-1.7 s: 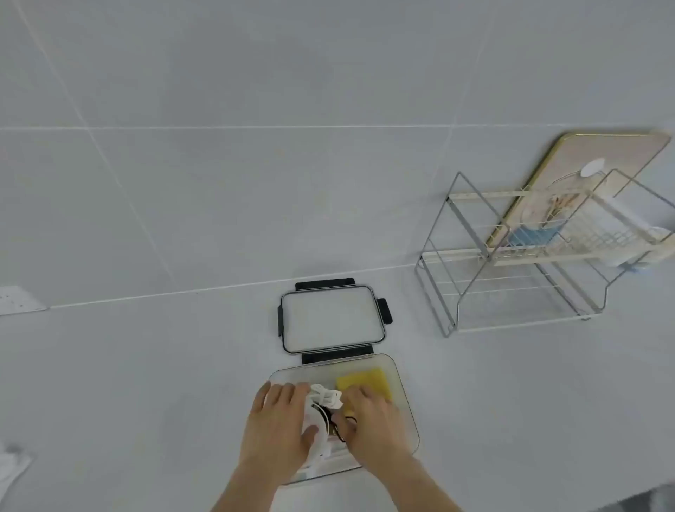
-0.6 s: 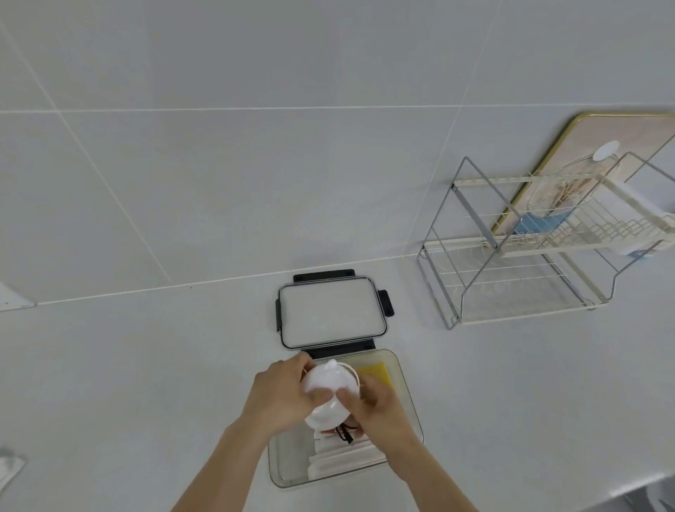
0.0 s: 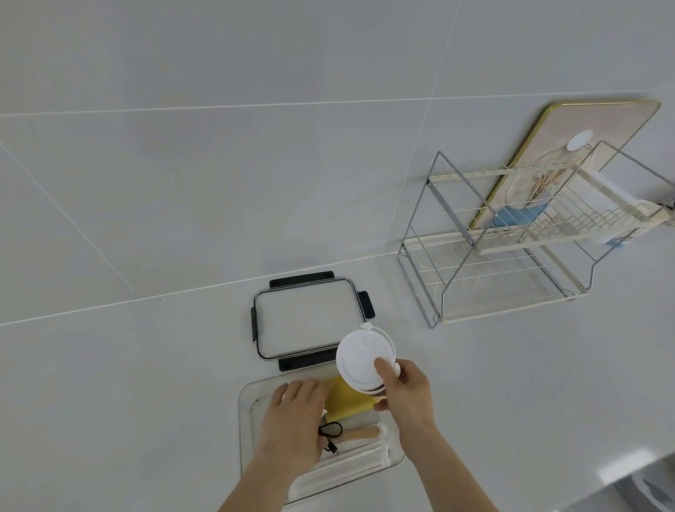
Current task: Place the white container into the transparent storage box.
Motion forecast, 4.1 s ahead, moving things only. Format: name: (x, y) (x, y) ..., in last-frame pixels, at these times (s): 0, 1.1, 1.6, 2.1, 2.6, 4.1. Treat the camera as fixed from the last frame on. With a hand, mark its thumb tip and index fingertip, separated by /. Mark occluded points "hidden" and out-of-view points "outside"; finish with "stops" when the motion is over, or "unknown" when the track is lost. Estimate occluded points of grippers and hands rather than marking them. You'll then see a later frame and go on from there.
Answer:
white round container: (366, 360) (340, 377) (339, 381) stops
black coiled cable: (329, 434) (329, 434) (318, 437) (323, 433) (290, 451) (299, 470)
white coiled cable: hidden (295, 465) (295, 481) stops
left hand: (328, 433)/(332, 381) (279, 456)/(282, 434) (288, 438)/(298, 418) (298, 425)/(312, 410) (259, 448)/(277, 426) (294, 474)/(299, 448)
right hand: (377, 365)/(379, 367) (357, 377)/(363, 378) (355, 381)/(362, 381) stops

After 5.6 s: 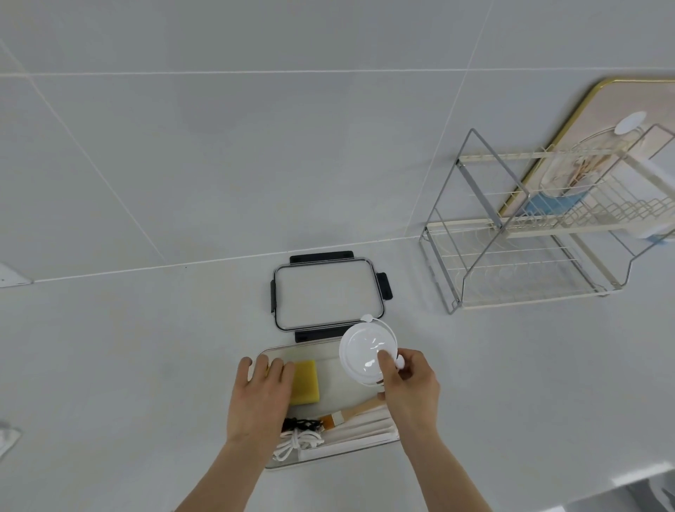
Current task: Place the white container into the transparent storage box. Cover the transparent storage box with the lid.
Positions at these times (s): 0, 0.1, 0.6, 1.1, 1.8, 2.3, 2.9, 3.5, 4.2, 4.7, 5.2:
white round container: (368, 352) (365, 354) (361, 365) (367, 379) (353, 370) (361, 370) stops
black coiled cable: (302, 424) (302, 424) (302, 424) (302, 424) (302, 424) (302, 424) (302, 424) (309, 410) (296, 409) stops
left hand: (258, 411)/(276, 384) (268, 424)/(281, 384) (355, 366)/(338, 352) (354, 364)/(335, 360) (339, 408)/(331, 403) (340, 418)/(350, 406) (292, 421)/(310, 388) (301, 413)/(305, 404) (287, 396)/(296, 389) (264, 285)/(257, 282) (279, 293)/(267, 290)
right hand: (381, 354)/(387, 357) (379, 355)/(385, 359) (391, 352)/(394, 364) (399, 374)/(393, 380) (347, 405)/(354, 388) (375, 406)/(363, 389) (350, 402)/(333, 396) (340, 413)/(326, 414) (331, 378)/(319, 381) (393, 288)/(388, 283) (387, 287)/(393, 281)

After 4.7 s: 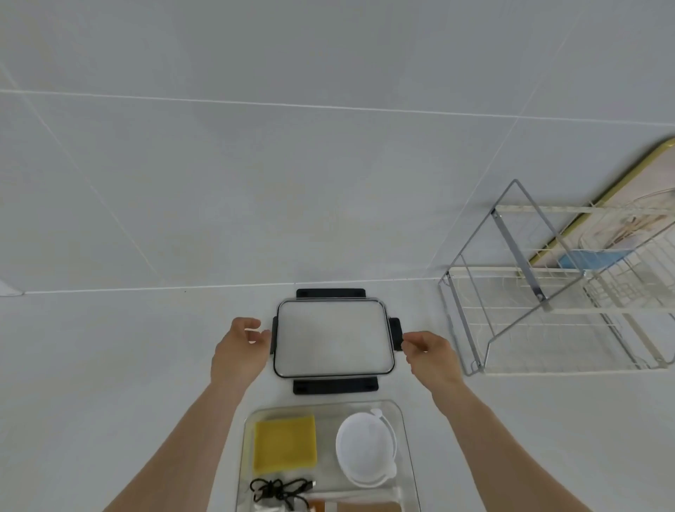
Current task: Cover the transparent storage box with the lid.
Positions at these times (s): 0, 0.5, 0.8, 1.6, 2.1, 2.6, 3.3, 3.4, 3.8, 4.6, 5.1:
clear lid with black latches: (333, 338) (333, 338) (334, 341) (319, 387) (323, 473) (328, 479) (330, 449) (329, 448) (328, 448) (328, 449) (333, 422)
left hand: (264, 330)/(258, 324) (280, 333)/(268, 327) (263, 338)/(267, 329) (207, 409)/(219, 404) (218, 501)/(233, 472) (249, 495)/(237, 479) (252, 454)/(238, 435) (251, 449)/(238, 430) (253, 441)/(242, 434) outside/(335, 449) (356, 506)/(335, 415)
right hand: (407, 345)/(402, 337) (399, 336)/(406, 328) (397, 344)/(395, 335) (431, 388)/(414, 371) (415, 465)/(417, 452) (420, 471)/(423, 456) (414, 442)/(416, 422) (407, 442)/(410, 418) (414, 446)/(400, 432) (347, 412)/(344, 369) (337, 374)/(337, 345)

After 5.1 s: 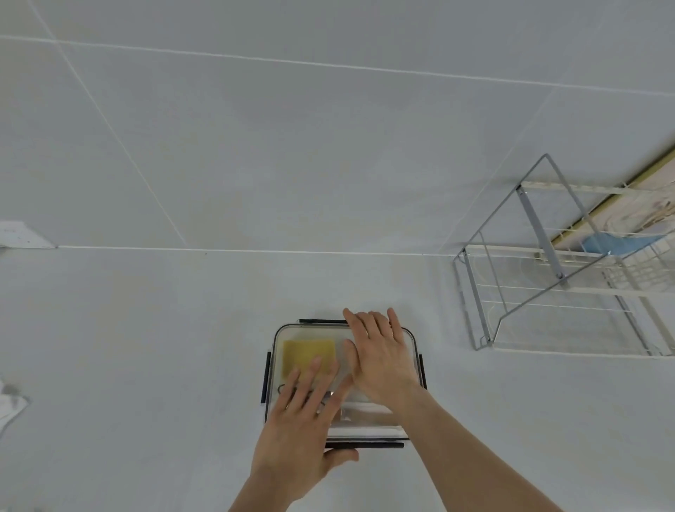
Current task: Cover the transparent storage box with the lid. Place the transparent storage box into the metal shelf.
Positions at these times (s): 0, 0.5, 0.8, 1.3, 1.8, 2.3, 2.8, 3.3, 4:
white round container: (371, 389) (371, 389) (371, 389) (377, 368) (377, 342) (427, 348) (537, 389) (616, 337) (572, 303)
clear lid with black latches: (344, 381) (341, 382) (345, 382) (344, 382) (337, 357) (385, 361) (528, 407) (633, 350) (589, 305)
transparent storage box: (344, 386) (344, 386) (344, 386) (344, 381) (340, 353) (382, 351) (490, 394) (565, 348) (530, 310)
yellow sponge: (309, 358) (309, 358) (309, 358) (312, 356) (306, 326) (347, 318) (441, 359) (511, 325) (480, 299)
black coiled cable: (306, 393) (306, 393) (306, 393) (308, 394) (300, 369) (340, 366) (459, 407) (553, 364) (519, 327)
white coiled cable: (298, 449) (298, 449) (298, 449) (303, 419) (295, 396) (336, 399) (480, 440) (599, 388) (562, 339)
wooden-handled brush: (366, 417) (366, 417) (366, 417) (366, 411) (363, 385) (405, 390) (501, 433) (578, 382) (533, 341)
left hand: (362, 455)/(346, 375) (361, 450)/(345, 374) (343, 410)/(327, 355) (285, 372)/(271, 353) (271, 351)/(255, 323) (316, 344)/(298, 310) (480, 402)/(442, 358) (613, 371)/(559, 349) (555, 325)/(530, 320)
right hand: (350, 339)/(350, 312) (344, 330)/(344, 317) (394, 356)/(419, 333) (396, 387)/(409, 373) (396, 364)/(414, 344) (457, 379)/(474, 361) (601, 429)/(602, 417) outside (631, 316)/(637, 300)

